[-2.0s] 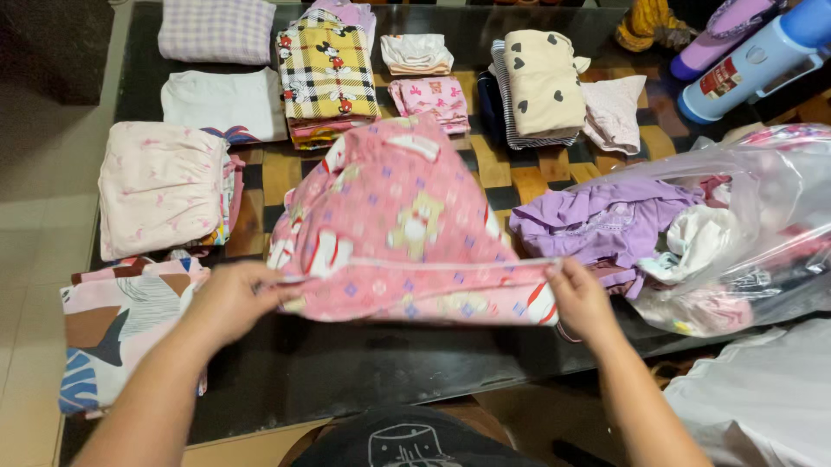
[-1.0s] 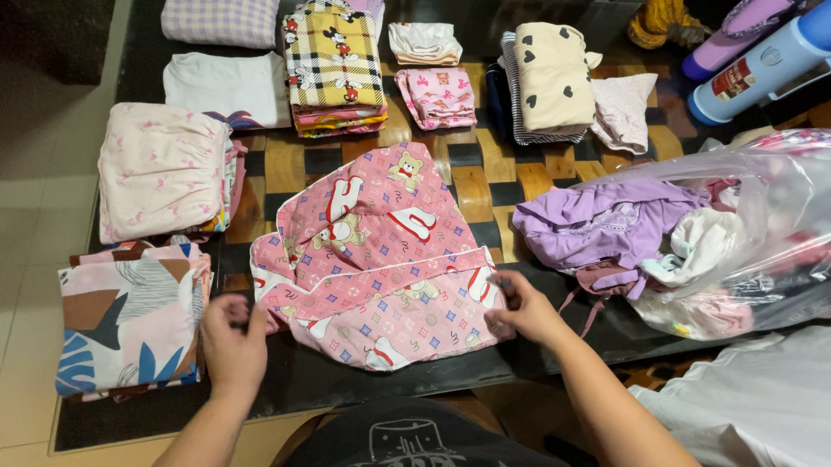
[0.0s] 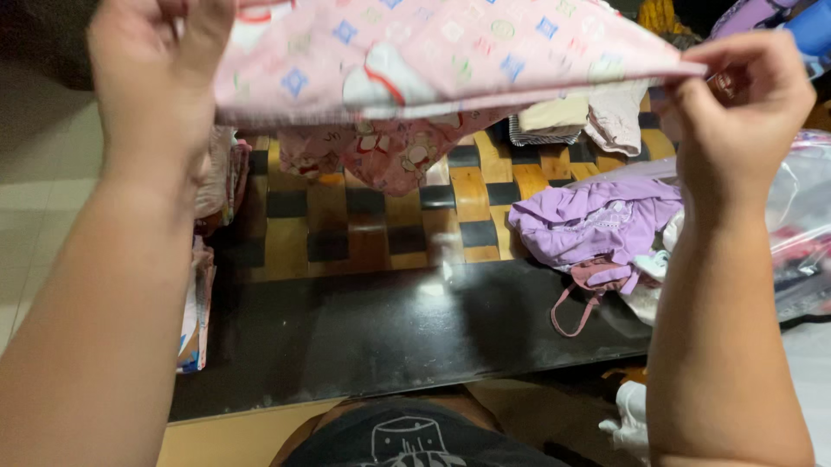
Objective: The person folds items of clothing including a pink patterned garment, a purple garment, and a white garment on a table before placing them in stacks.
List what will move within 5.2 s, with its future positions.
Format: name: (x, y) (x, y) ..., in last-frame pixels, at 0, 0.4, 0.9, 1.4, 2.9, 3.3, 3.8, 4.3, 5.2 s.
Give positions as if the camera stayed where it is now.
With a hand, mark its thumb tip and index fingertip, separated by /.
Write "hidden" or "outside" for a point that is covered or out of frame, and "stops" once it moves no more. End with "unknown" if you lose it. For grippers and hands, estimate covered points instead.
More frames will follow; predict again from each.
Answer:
pink teddy-bear print shirt: (422, 78) (385, 235) (374, 243) (380, 253) (382, 263) (382, 279) (383, 281) (392, 279) (394, 276)
left hand: (217, 19)/(212, 41) (304, 280)/(294, 269) (346, 296)/(338, 276) (358, 345)/(350, 295) (282, 199)/(283, 187) (293, 272)/(294, 247) (324, 291)/(320, 248) (331, 285)/(321, 249) (343, 256)/(326, 237)
right hand: (679, 76)/(690, 67) (515, 288)/(514, 279) (464, 276)/(465, 260) (432, 317)/(433, 281) (448, 176)/(459, 152) (467, 263)/(462, 249) (461, 269)/(454, 261) (467, 273)/(465, 261) (473, 271)/(462, 261)

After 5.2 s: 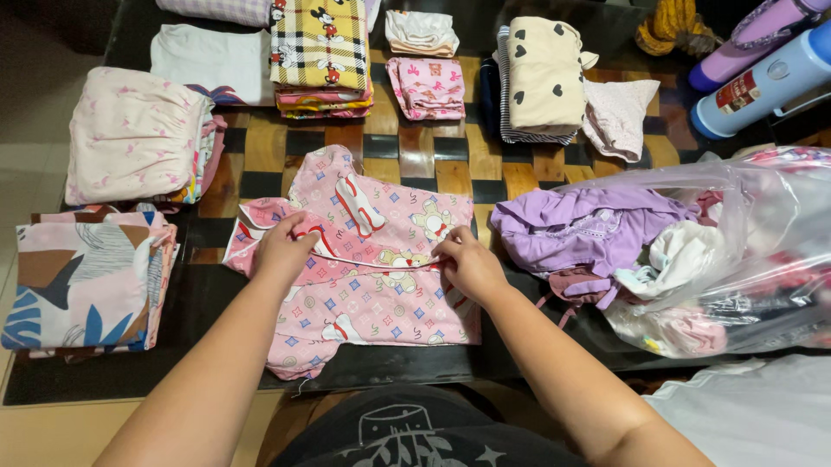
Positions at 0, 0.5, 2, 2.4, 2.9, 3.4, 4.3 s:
left hand: (315, 241)/(300, 221) (285, 193)/(271, 174) (311, 180)/(280, 167) (290, 190)/(274, 155) (303, 246)/(303, 235) (301, 262)/(302, 252) (345, 297)/(329, 249)
right hand: (447, 266)/(436, 255) (473, 203)/(475, 197) (448, 206)/(451, 191) (450, 204)/(460, 176) (460, 242)/(465, 212) (467, 259)/(476, 219) (428, 254)/(440, 222)

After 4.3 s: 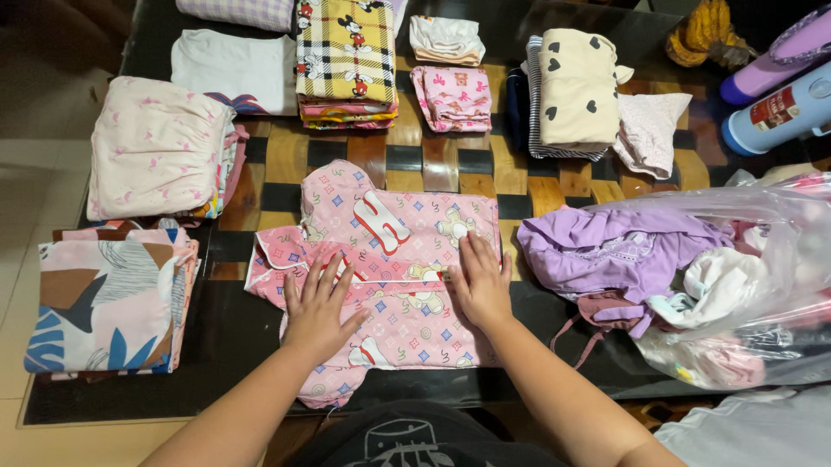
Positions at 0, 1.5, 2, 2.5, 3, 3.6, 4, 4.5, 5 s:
pink teddy-bear print shirt: (387, 282) (392, 279) (390, 304) stops
left hand: (367, 311)/(351, 262) (307, 175)/(310, 170) (314, 273)/(296, 236) (326, 262)/(318, 221) (338, 236)/(332, 216) (342, 236)/(330, 234) (340, 253)/(337, 238) (336, 237)/(335, 240) (332, 240)/(318, 229)
right hand: (451, 268)/(463, 236) (495, 210)/(494, 203) (488, 269)/(485, 260) (449, 257)/(450, 248) (353, 257)/(348, 226) (354, 256)/(360, 242) (352, 258)/(353, 244) (357, 250)/(358, 250) (362, 248)/(366, 244)

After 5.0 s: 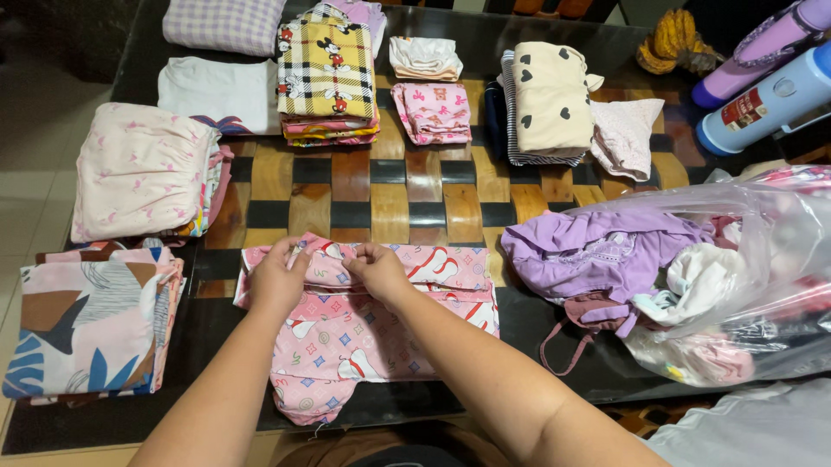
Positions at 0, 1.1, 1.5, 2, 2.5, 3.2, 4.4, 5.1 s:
pink teddy-bear print shirt: (370, 315) (378, 293) (373, 283) (374, 282) (369, 257) stops
left hand: (314, 253)/(300, 243) (356, 269)/(331, 216) (310, 286)/(314, 259) (281, 349)/(303, 305) (290, 274)/(292, 262) (286, 274)/(280, 278) (282, 239)/(281, 232) (284, 279)/(270, 263)
right hand: (345, 260)/(349, 256) (472, 234)/(471, 231) (446, 295)/(449, 269) (479, 343)/(478, 327) (483, 260)/(484, 263) (482, 269)/(480, 264) (419, 289)/(420, 252) (418, 288)/(419, 252)

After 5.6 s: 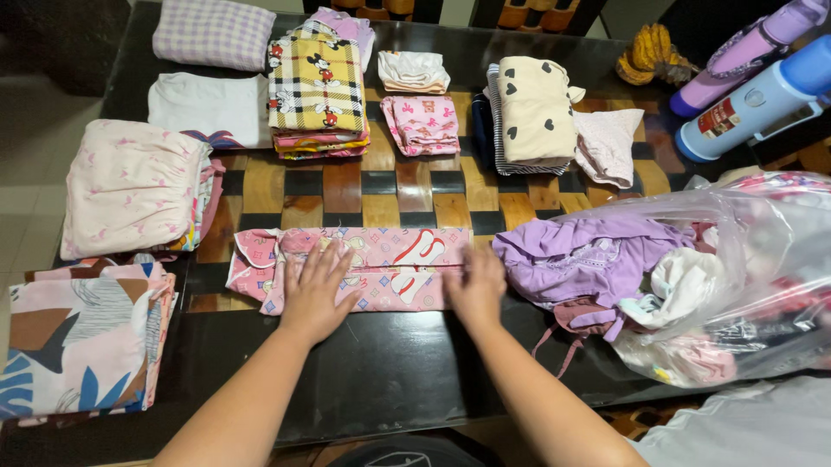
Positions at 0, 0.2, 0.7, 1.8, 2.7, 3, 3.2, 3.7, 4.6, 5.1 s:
pink teddy-bear print shirt: (356, 270) (354, 270) (403, 281) (367, 289) (352, 295) (343, 307) (339, 303) (183, 315) (158, 330) (127, 325)
left hand: (358, 294)/(349, 253) (400, 294)/(398, 252) (438, 294)/(441, 265) (315, 272)/(306, 259) (281, 315)/(283, 324) (282, 307)/(319, 302) (266, 296)/(297, 289) outside/(77, 302) (112, 329)/(86, 280) (250, 301)/(239, 246)
right hand: (445, 272)/(465, 244) (454, 272)/(487, 237) (503, 248)/(497, 239) (368, 304)/(371, 264) (377, 286)/(371, 286) (345, 325)/(340, 326) (329, 334)/(322, 332) (167, 297)/(157, 290) (182, 317)/(186, 306) (369, 284)/(366, 277)

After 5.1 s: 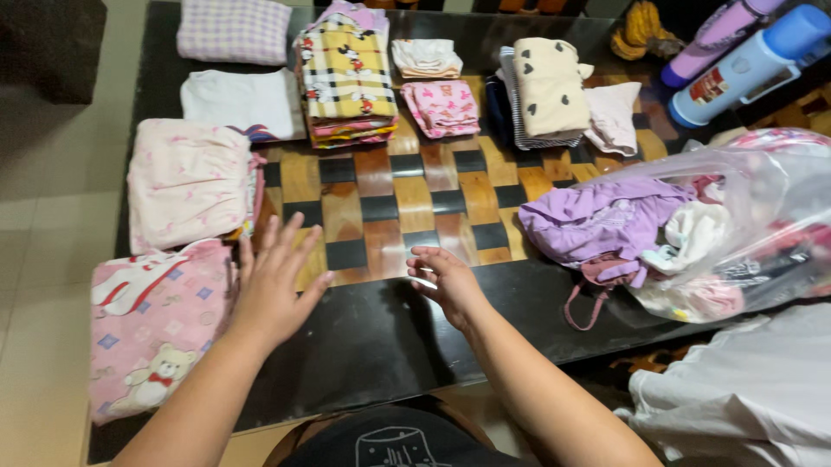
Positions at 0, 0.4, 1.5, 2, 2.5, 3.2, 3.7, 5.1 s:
purple embroidered top: (602, 221) (602, 221) (642, 170) (594, 197) (578, 203) (503, 219) (471, 235) (410, 236)
maroon garment with straps: (608, 271) (608, 271) (666, 220) (683, 227) (683, 227) (683, 227) (683, 227) (617, 232)
left hand: (331, 276)/(316, 226) (436, 268)/(427, 231) (461, 264)/(453, 246) (488, 263)/(482, 244) (524, 271)/(518, 247) (450, 220)/(419, 200) (477, 311)/(464, 247) (447, 281)/(466, 250)
right hand: (424, 256)/(418, 251) (522, 236)/(514, 232) (694, 189)/(687, 192) (608, 224)/(604, 220) (591, 218)/(608, 201) (494, 281)/(481, 259) (552, 242)/(555, 228) (606, 247)/(624, 199)

